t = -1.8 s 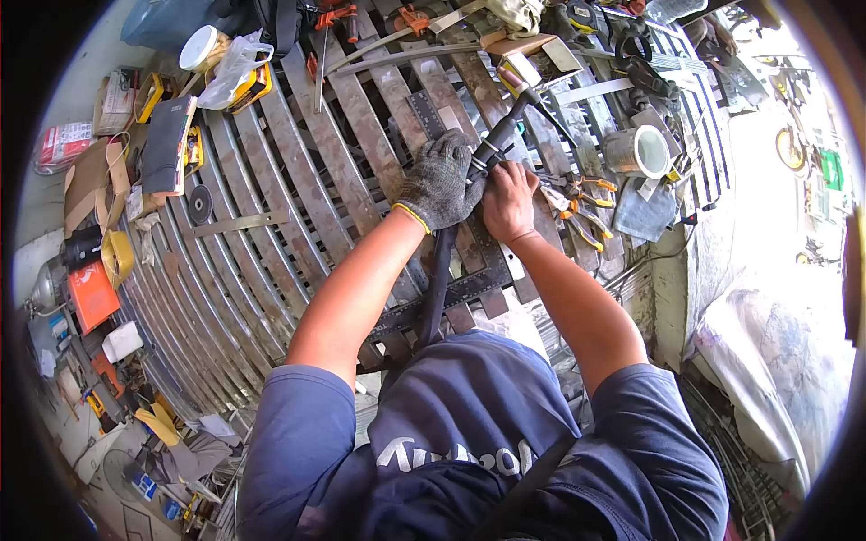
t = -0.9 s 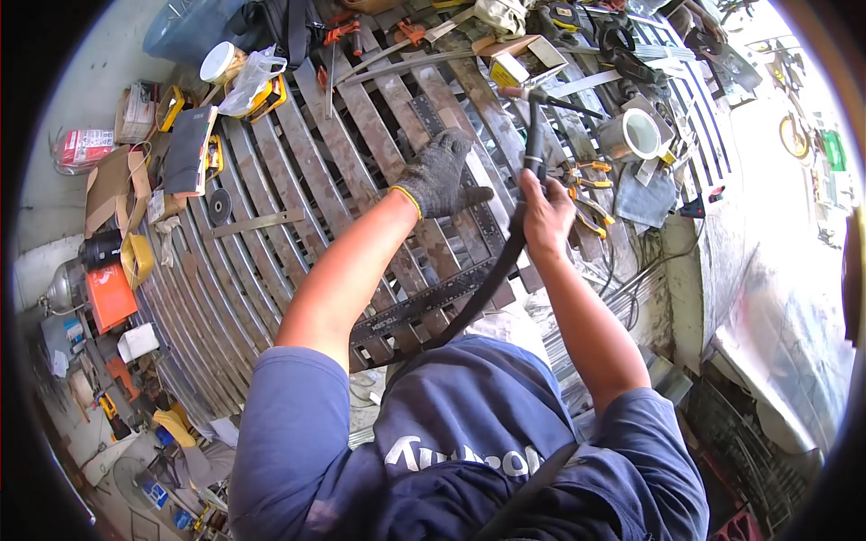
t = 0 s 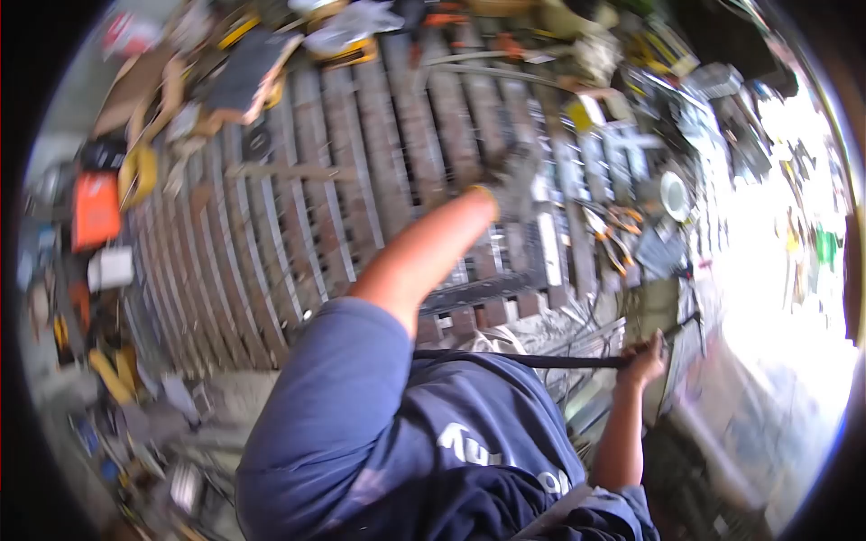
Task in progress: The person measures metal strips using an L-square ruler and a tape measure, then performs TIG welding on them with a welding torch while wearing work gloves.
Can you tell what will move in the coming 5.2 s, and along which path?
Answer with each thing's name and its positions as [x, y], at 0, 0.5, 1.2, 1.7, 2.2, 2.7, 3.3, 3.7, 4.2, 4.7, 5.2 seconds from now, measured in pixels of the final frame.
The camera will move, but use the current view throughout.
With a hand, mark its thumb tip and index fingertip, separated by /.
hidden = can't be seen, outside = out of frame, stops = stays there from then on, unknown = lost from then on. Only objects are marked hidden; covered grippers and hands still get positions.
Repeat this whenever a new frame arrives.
black TIG welding torch with hose: [666, 338] [666, 158] [564, 126] [560, 126] [558, 124] [554, 122] [564, 120] [559, 124] [559, 127] [554, 125] [566, 131]
right hand: [659, 330]/[649, 343] [655, 201]/[685, 168] [570, 143]/[580, 121] [567, 140]/[575, 119] [565, 138]/[573, 117] [562, 139]/[568, 114] [571, 141]/[587, 108] [562, 141]/[578, 116] [563, 144]/[576, 119] [560, 140]/[564, 117] [569, 147]/[589, 120]

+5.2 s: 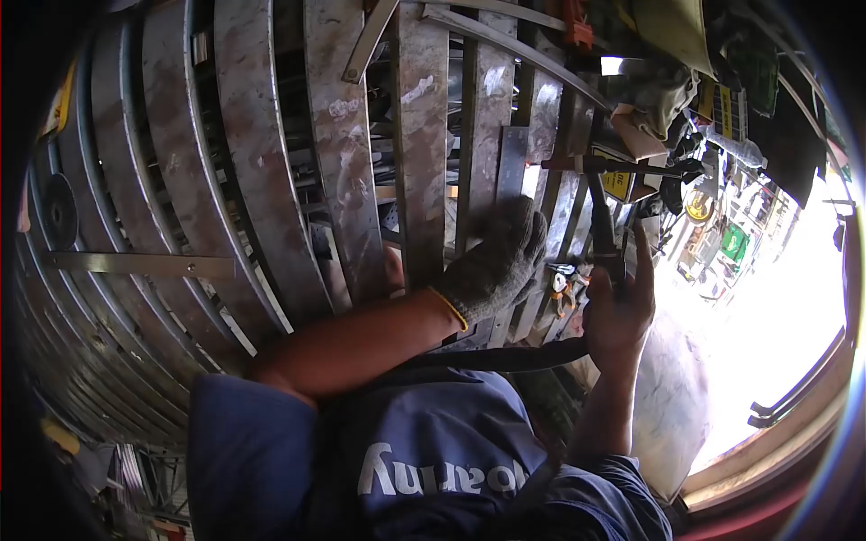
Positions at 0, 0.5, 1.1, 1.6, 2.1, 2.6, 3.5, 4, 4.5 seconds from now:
black TIG welding torch with hose: [602, 227] [594, 224] [594, 222] [599, 225] [612, 229] [601, 398] [583, 443] [490, 436] [439, 468]
black L-square ruler: [479, 335] [479, 335] [479, 335] [479, 335] [479, 335] [497, 377] [146, 501] [178, 502] [313, 530]
left hand: [520, 262]/[528, 224] [521, 263]/[531, 227] [523, 276]/[532, 243] [525, 264]/[534, 224] [523, 264]/[530, 225] [542, 189]/[534, 128] unknown
right hand: [599, 269]/[638, 230] [591, 269]/[624, 230] [593, 273]/[611, 223] [593, 272]/[636, 230] [600, 278]/[642, 241] [576, 428]/[626, 412] [556, 451]/[562, 444] [463, 443]/[472, 437] [420, 468]/[427, 466]

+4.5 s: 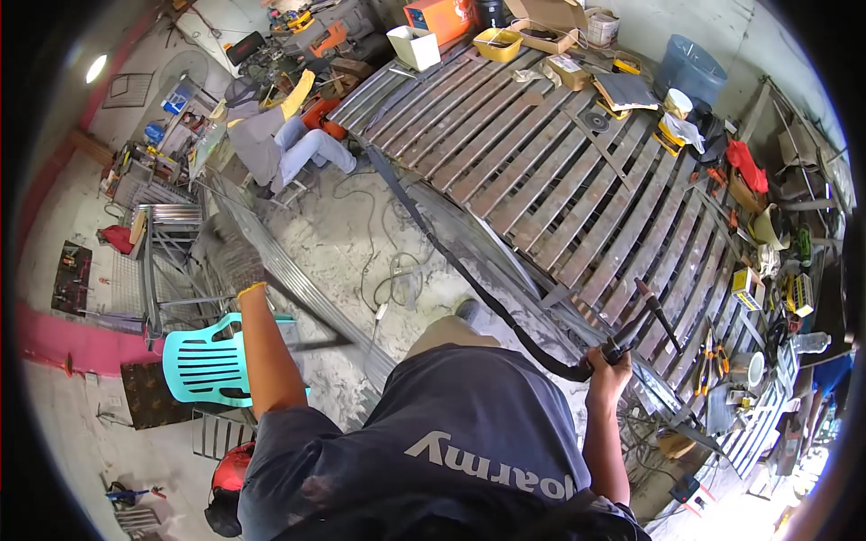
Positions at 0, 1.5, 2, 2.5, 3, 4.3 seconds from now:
black TIG welding torch with hose: [625, 335] [603, 246] [586, 236] [533, 252] [535, 249] outside
black L-square ruler: [300, 345] hidden outside [620, 16] hidden hidden
left hand: [224, 215]/[221, 215] [475, 61]/[493, 49] [602, 42]/[619, 37] [650, 73]/[655, 76] [560, 109]/[572, 101] [368, 237]/[368, 232]
right hand: [594, 348]/[605, 346] [585, 261]/[592, 259] [557, 246]/[566, 245] [506, 246]/[524, 252] [508, 246]/[524, 253] [712, 496]/[738, 474]

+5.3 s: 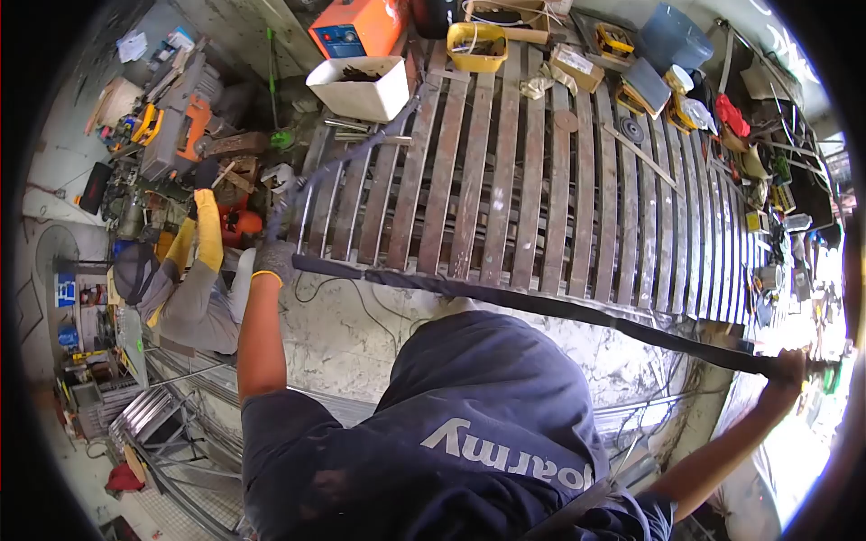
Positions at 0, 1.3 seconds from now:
black TIG welding torch with hose: [807, 368] [436, 236]
left hand: [288, 263]/[291, 256] [443, 291]/[438, 269]
right hand: [791, 361]/[789, 352] [552, 317]/[548, 291]

